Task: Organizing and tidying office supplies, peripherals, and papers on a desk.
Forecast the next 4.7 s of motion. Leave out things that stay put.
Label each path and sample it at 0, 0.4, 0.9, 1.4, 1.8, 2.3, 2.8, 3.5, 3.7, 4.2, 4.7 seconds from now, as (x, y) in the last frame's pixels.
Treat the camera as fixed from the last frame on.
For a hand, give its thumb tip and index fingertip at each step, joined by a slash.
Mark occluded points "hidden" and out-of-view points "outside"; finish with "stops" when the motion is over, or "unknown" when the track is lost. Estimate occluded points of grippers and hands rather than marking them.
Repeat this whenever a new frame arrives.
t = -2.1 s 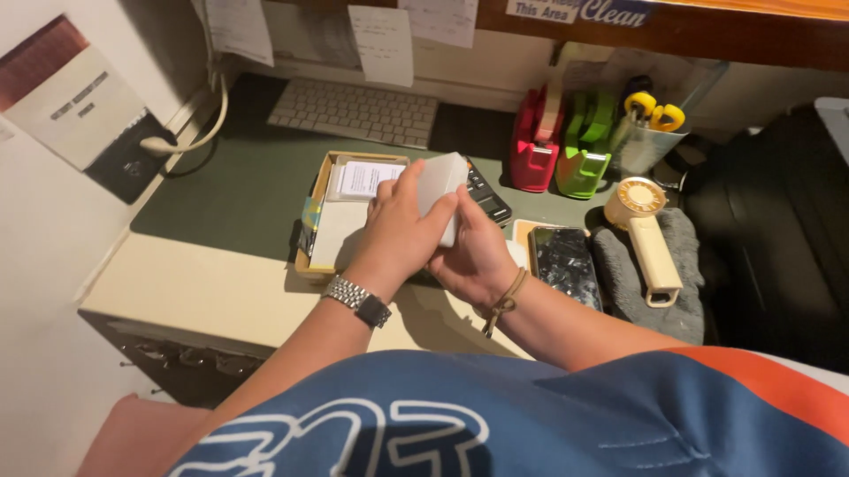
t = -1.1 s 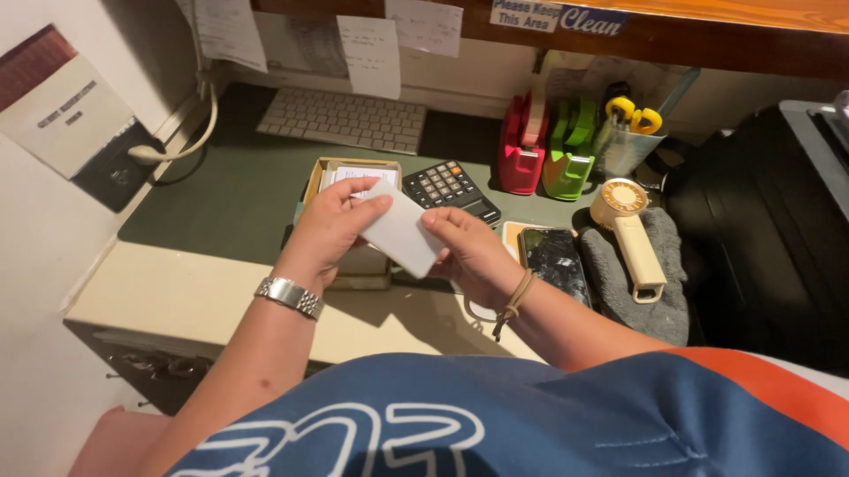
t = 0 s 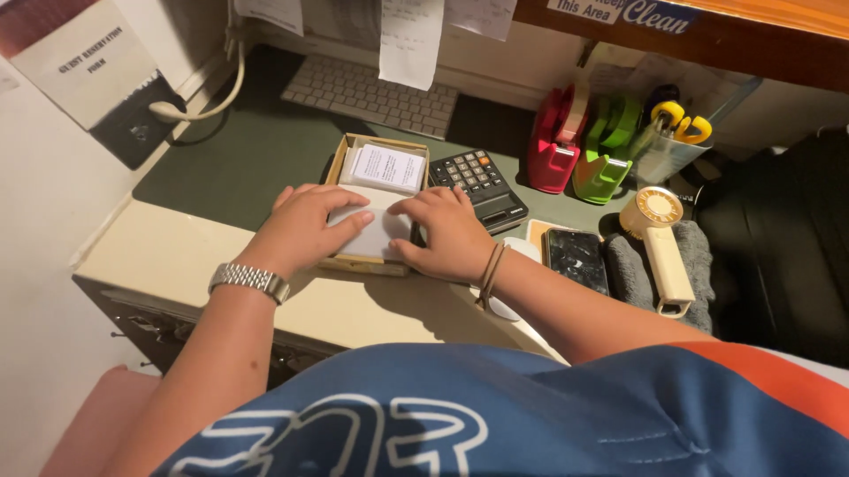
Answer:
stack of blank white cards: (371, 231) (360, 221) (360, 221) (360, 221) (360, 221) (360, 221) (360, 221) (360, 221) (362, 221) (327, 188) (338, 165)
clear pack of printed cards: (386, 168) (384, 171) (378, 186) (374, 189) (355, 173) (355, 173) (355, 173) (355, 173) (373, 180) (359, 200) (369, 200)
black calculator: (479, 189) (479, 189) (479, 189) (479, 189) (479, 189) (452, 172) (472, 191) (486, 200) (478, 201) (486, 212) (477, 202)
white keyboard: (370, 97) (370, 97) (370, 97) (370, 97) (370, 97) (370, 87) (429, 110) (448, 110) stops
left hand: (367, 226)/(364, 206) (355, 206)/(350, 191) (329, 192)/(327, 182) (338, 204)/(324, 181) (315, 125)/(303, 119) (316, 95)/(285, 63) (369, 115)/(355, 100) (324, 204)/(315, 196) (316, 202)/(321, 203) (347, 143)/(343, 124) (311, 200)/(304, 193)
right hand: (398, 248)/(395, 215) (416, 196)/(413, 155) (406, 209)/(400, 162) (417, 196)/(409, 162) (416, 219)/(439, 160) (443, 213)/(459, 158) (465, 236)/(491, 155) (481, 240)/(508, 155) (476, 241)/(504, 155) (486, 256)/(508, 163) (482, 253)/(501, 154)

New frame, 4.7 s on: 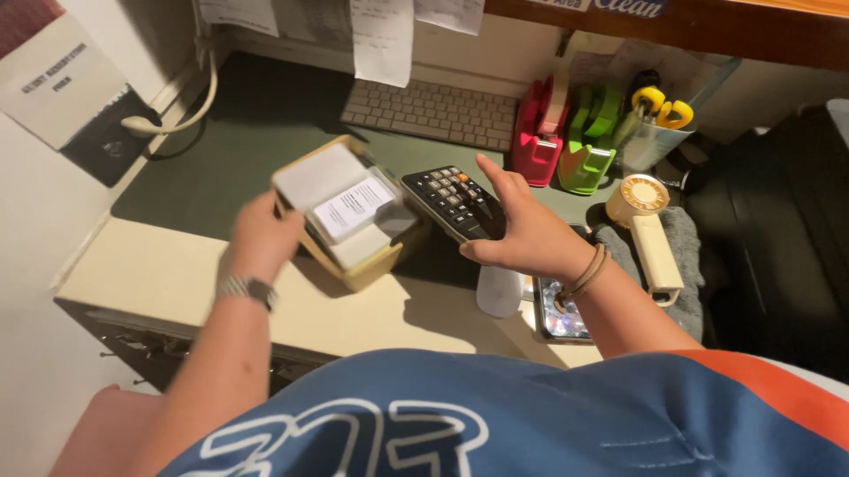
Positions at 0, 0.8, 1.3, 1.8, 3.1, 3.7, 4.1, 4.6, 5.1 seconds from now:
stack of blank white cards: (317, 176) (349, 164) (349, 164) (349, 164) (262, 150) (246, 86) (225, 66) (213, 54) (218, 46)
open yellow cardboard box: (352, 213) (349, 216) (332, 222) (341, 215) (289, 167) (289, 110) (266, 97) (254, 70) (260, 66)
black calculator: (459, 205) (445, 211) (333, 221) (334, 228) (330, 173) (303, 106) (276, 90) (279, 54) (283, 52)
left hand: (295, 211)/(288, 204) (353, 189)/(312, 161) (279, 198)/(299, 198) (266, 189)/(286, 200) (355, 217)/(250, 190) (324, 149)/(224, 116) (298, 131)/(212, 97) (302, 96)/(217, 78) (305, 72)/(224, 51)
right hand: (469, 255)/(482, 154) (479, 266)/(455, 152) (405, 252)/(353, 161) (368, 278)/(353, 186) (382, 170)/(380, 156) (385, 202)/(389, 163) (399, 190)/(403, 160) (401, 186)/(398, 164) (400, 183)/(396, 164)

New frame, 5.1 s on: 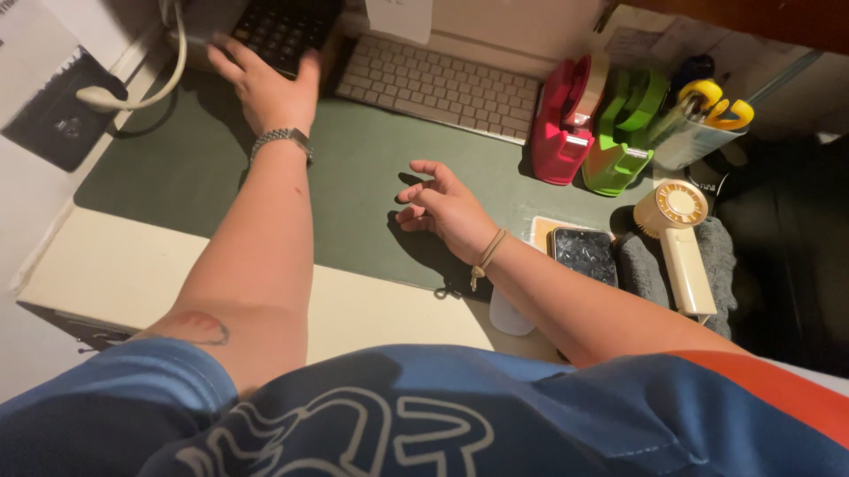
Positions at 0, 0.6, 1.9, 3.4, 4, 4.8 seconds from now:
stack of blank white cards: (210, 21) (214, 17) (231, 33) stops
open yellow cardboard box: (259, 46) (262, 46) (276, 59) stops
cream handheld fan: (681, 242) (681, 242) (712, 230) (219, 135) stops
left hand: (311, 54)/(218, 27) (316, 62)/(219, 23) (538, 227)/(535, 185) (225, 188)/(191, 172) (358, 98)/(321, 84) (405, 131)/(399, 113)
right hand: (414, 190)/(410, 166) (415, 188)/(410, 168) (704, 256)/(754, 195) (465, 263)/(465, 213) (465, 246)/(453, 205) (617, 212)/(613, 190)

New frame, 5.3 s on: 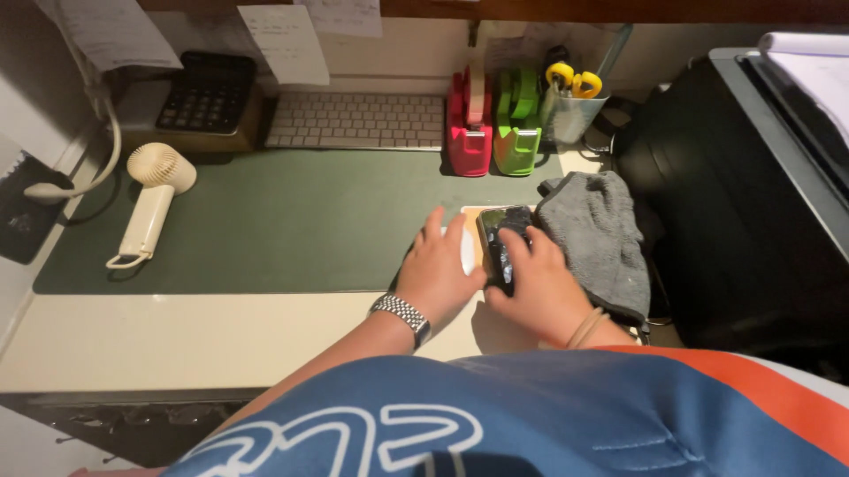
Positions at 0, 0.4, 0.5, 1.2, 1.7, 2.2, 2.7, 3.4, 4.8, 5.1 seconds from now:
black calculator: (207, 93) (207, 93) (207, 93) (207, 93) (207, 93) (146, 94) (126, 98) hidden (139, 91) (139, 91)
black smartphone: (509, 249) (519, 242) (523, 240) (324, 227) (330, 160) (312, 151) (195, 93) (172, 90) (214, 90) (214, 90)
left hand: (480, 273)/(461, 218) (487, 249)/(467, 203) (470, 218)/(459, 188) (263, 205)/(328, 187) (219, 136)/(230, 133) (178, 113)/(178, 115) (119, 105)/(105, 114) (121, 102)/(110, 107) (335, 230)/(323, 200) (394, 212)/(385, 180)
right hand: (495, 288)/(509, 231) (520, 266)/(532, 204) (519, 242)/(514, 201) (369, 185)/(364, 186) (353, 165)/(361, 178) (331, 152)/(334, 164) (215, 106)/(226, 111) (187, 95)/(202, 68) (428, 268)/(425, 219) (417, 282)/(419, 228)

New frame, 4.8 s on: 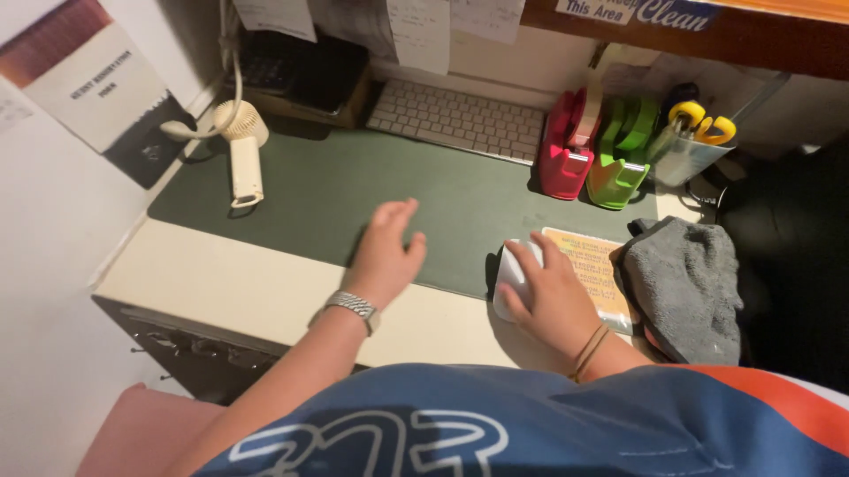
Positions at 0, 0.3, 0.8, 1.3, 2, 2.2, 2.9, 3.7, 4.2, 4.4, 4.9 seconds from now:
white computer mouse: (515, 278) (512, 275) (529, 272) (531, 267) (538, 251) (534, 248) (550, 270) stops
left hand: (417, 234)/(410, 202) (476, 228)/(472, 194) (527, 172)/(510, 149) (525, 165)/(507, 144) (465, 242)/(452, 204) (484, 243)/(471, 204) (590, 202)/(567, 148) (583, 196)/(565, 153) (590, 191)/(567, 156) stops
right hand: (502, 293)/(509, 243) (487, 304)/(501, 251) (539, 311)/(538, 266) (538, 302)/(535, 253) (535, 284)/(531, 241) (533, 283)/(531, 242) (613, 210)/(656, 175) (606, 193)/(651, 169) stops

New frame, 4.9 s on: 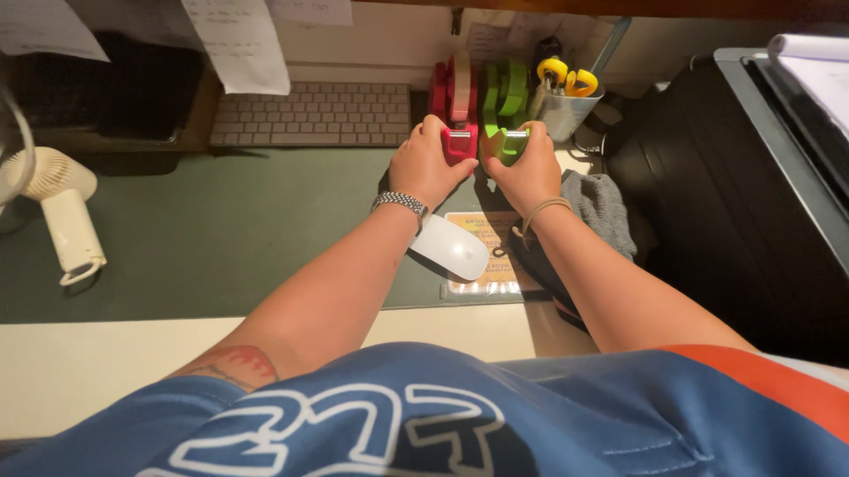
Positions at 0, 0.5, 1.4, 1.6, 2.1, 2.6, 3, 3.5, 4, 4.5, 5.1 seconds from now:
white computer mouse: (448, 246) (448, 246) (448, 246) (467, 248) (392, 249) (293, 238) (216, 250) (211, 258) (280, 232) (312, 253) (312, 253)
red tape dispenser: (455, 113) (451, 115) (438, 124) stops
green tape dispenser: (505, 113) (502, 115) (488, 124) stops
gray and pink cloth: (588, 228) (588, 228) (588, 228) (588, 238) (514, 240) (500, 234) (352, 342) (334, 282) (401, 252) (486, 294) (572, 463)
left hand: (474, 164)/(442, 134) (470, 157)/(440, 133) (450, 189)/(425, 158) (495, 254)/(477, 225) (414, 268)/(390, 225) (314, 255)/(284, 223) (239, 260)/(201, 233) (233, 266)/(195, 239) (297, 244)/(275, 210) (412, 289)/(404, 246) (488, 338)/(515, 294)
right hand: (489, 158)/(524, 130) (487, 159)/(520, 131) (524, 203)/(553, 154) (543, 248)/(544, 217) (504, 277)/(514, 221) (489, 240)/(463, 202) (376, 335)/(334, 317) (344, 317)/(299, 293) (421, 293)/(384, 270) (517, 343)/(474, 308) outside/(562, 476)

